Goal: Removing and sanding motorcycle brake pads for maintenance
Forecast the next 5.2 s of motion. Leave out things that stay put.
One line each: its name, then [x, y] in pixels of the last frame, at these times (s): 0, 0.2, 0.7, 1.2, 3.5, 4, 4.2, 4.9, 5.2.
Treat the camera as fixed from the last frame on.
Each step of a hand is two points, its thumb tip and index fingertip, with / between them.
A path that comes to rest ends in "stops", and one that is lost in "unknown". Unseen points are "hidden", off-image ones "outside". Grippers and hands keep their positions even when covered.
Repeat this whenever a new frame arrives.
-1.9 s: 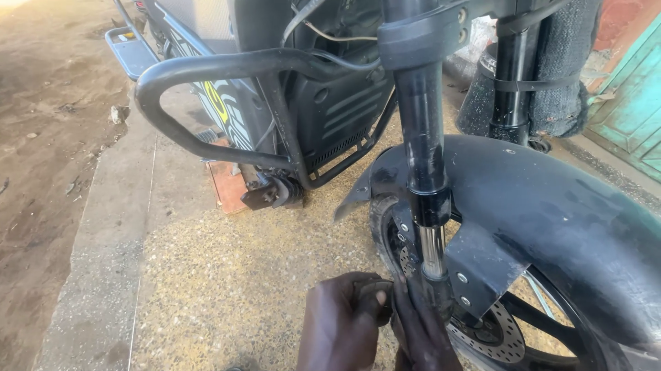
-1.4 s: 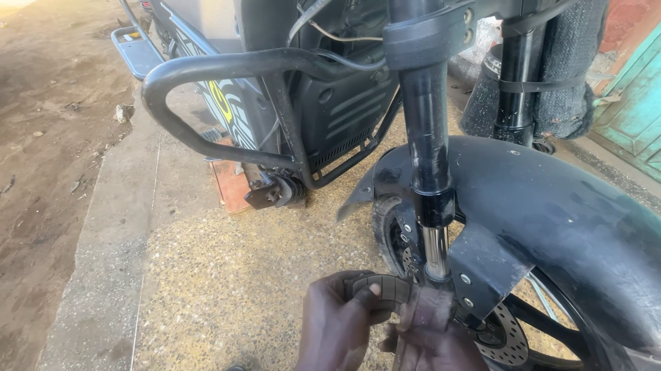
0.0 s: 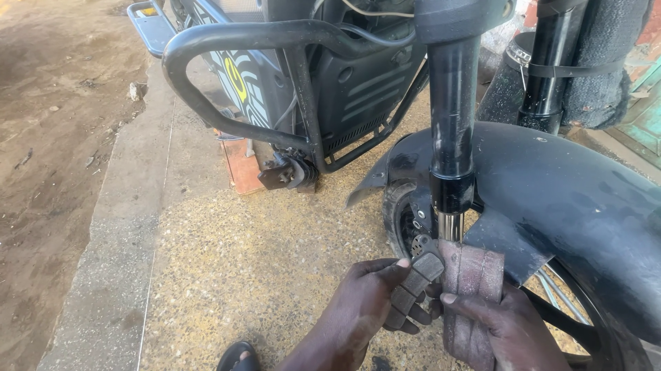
dark grooved brake pad: [413, 288] [395, 265] [323, 333] [340, 352] hidden [392, 327] stops
dark grooved brake pad: hidden outside outside outside outside [388, 356] [392, 347] [415, 291] [425, 269]
folded reddish-brown sandpaper: [472, 294] [481, 285] [522, 308] [432, 339] hidden hidden hidden [398, 331] [424, 320]
left hand: [408, 258]/[431, 283] [393, 265]/[403, 267] [356, 347]/[351, 352] [352, 313]/[336, 319] unknown
right hand: [446, 291]/[438, 265] [458, 297]/[456, 303] [502, 328]/[489, 269] [451, 364]/[418, 319] unknown

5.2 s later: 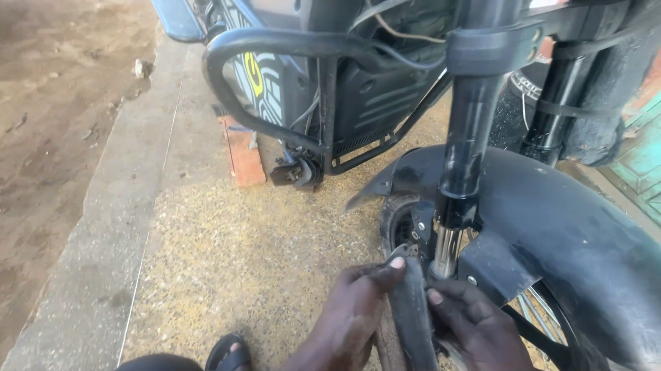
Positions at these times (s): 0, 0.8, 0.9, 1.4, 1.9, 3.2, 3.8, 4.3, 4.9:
dark grooved brake pad: [415, 270] [378, 262] [378, 266] [395, 261] [392, 268] [386, 264] [399, 287] [392, 275] [388, 282]
folded reddish-brown sandpaper: [410, 314] [444, 273] [453, 278] [444, 285] [442, 285] [431, 287] [443, 277] [431, 273] [426, 286]
left hand: [403, 257]/[417, 274] [367, 241]/[373, 253] [367, 250]/[354, 252] [389, 258]/[384, 244] [408, 268]/[416, 257] [401, 269]/[411, 268] [407, 288]/[413, 280] [405, 280]/[414, 276] [400, 281]/[411, 281]
right hand: [437, 294]/[432, 285] [420, 296]/[426, 262] [430, 290]/[432, 263] [431, 287]/[429, 260] [427, 279]/[432, 267] [420, 276]/[429, 283] [425, 279]/[442, 269] [419, 269]/[433, 267] [412, 281]/[419, 274]

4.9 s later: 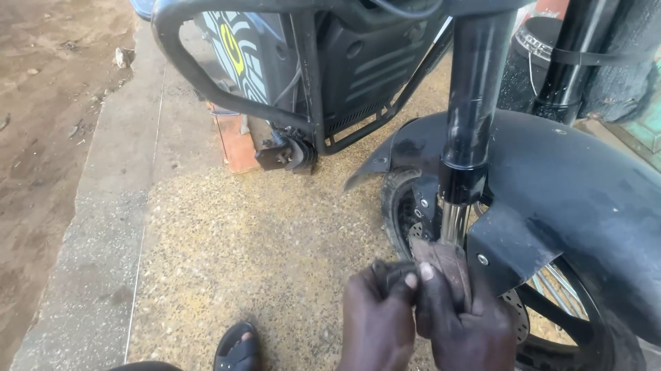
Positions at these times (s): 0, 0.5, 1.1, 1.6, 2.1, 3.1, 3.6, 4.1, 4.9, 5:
dark grooved brake pad: [399, 275] [403, 285] [403, 258] [409, 265] [401, 268] [391, 263] [383, 264] [383, 268] [388, 269] [384, 274]
folded reddish-brown sandpaper: [442, 278] [449, 268] [470, 283] [466, 285] [450, 285] [440, 290] [434, 292] [431, 295] [439, 291] [438, 293]
left hand: [412, 274]/[425, 273] [411, 283]/[421, 280] [398, 245]/[409, 249] [407, 251]/[418, 252] [411, 252]/[415, 254] [398, 251]/[411, 254] [398, 257]/[410, 264] [398, 267]/[407, 269] [406, 280]/[411, 298] [410, 272]/[419, 274]
right hand: [426, 273]/[433, 264] [426, 272]/[451, 279] [448, 273]/[449, 256] [454, 277]/[459, 263] [442, 276]/[459, 281] [423, 268]/[429, 249] [415, 274]/[417, 252] [408, 287]/[406, 266] [423, 271]/[416, 259] [423, 271]/[418, 263]

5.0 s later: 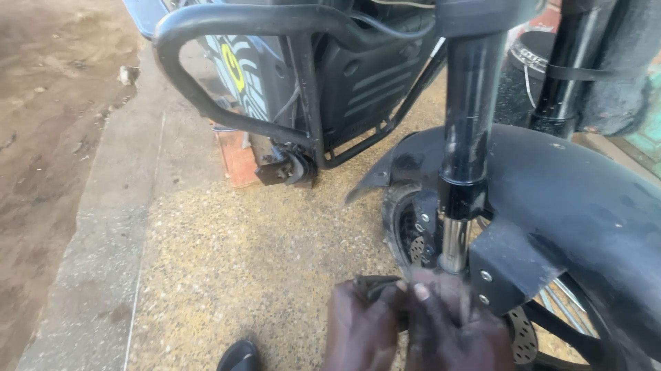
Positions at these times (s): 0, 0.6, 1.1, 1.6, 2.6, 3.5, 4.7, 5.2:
dark grooved brake pad: [383, 288] [396, 291] [394, 296] [410, 271] [427, 283] [418, 295] [406, 268] [418, 279]
folded reddish-brown sandpaper: [439, 307] [449, 313] [448, 319] [446, 321] [449, 321] [449, 319] [483, 316] [494, 309]
left hand: [410, 286]/[419, 288] [427, 295]/[436, 300] [412, 290]/[424, 294] [393, 242]/[415, 247] [409, 264]/[439, 281] [410, 264]/[439, 299] [356, 225]/[413, 242] [378, 229]/[425, 253]
right hand: [423, 284]/[418, 276] [440, 275]/[440, 261] [431, 292]/[443, 279] [430, 289]/[425, 271] [433, 296]/[417, 281] [429, 295]/[419, 278] [468, 272]/[458, 251] [485, 269]/[473, 272]

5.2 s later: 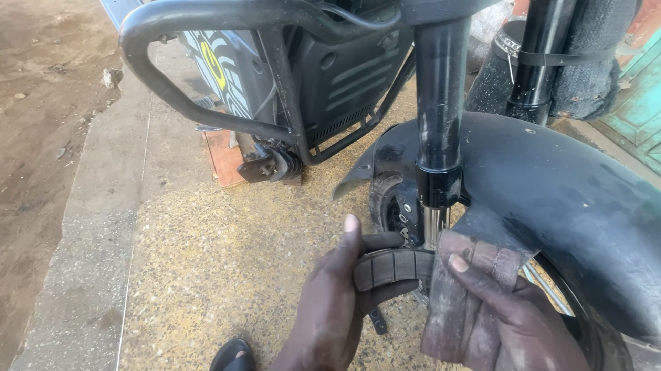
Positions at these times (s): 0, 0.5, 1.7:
dark grooved brake pad: [395, 268] [412, 266] [405, 277]
folded reddish-brown sandpaper: [470, 293] [492, 272] [454, 273]
left hand: [354, 220]/[402, 242] [408, 290]/[430, 288] [421, 306]/[442, 289]
right hand: [460, 254]/[449, 259] [471, 258]/[473, 239] [422, 301]/[414, 263]

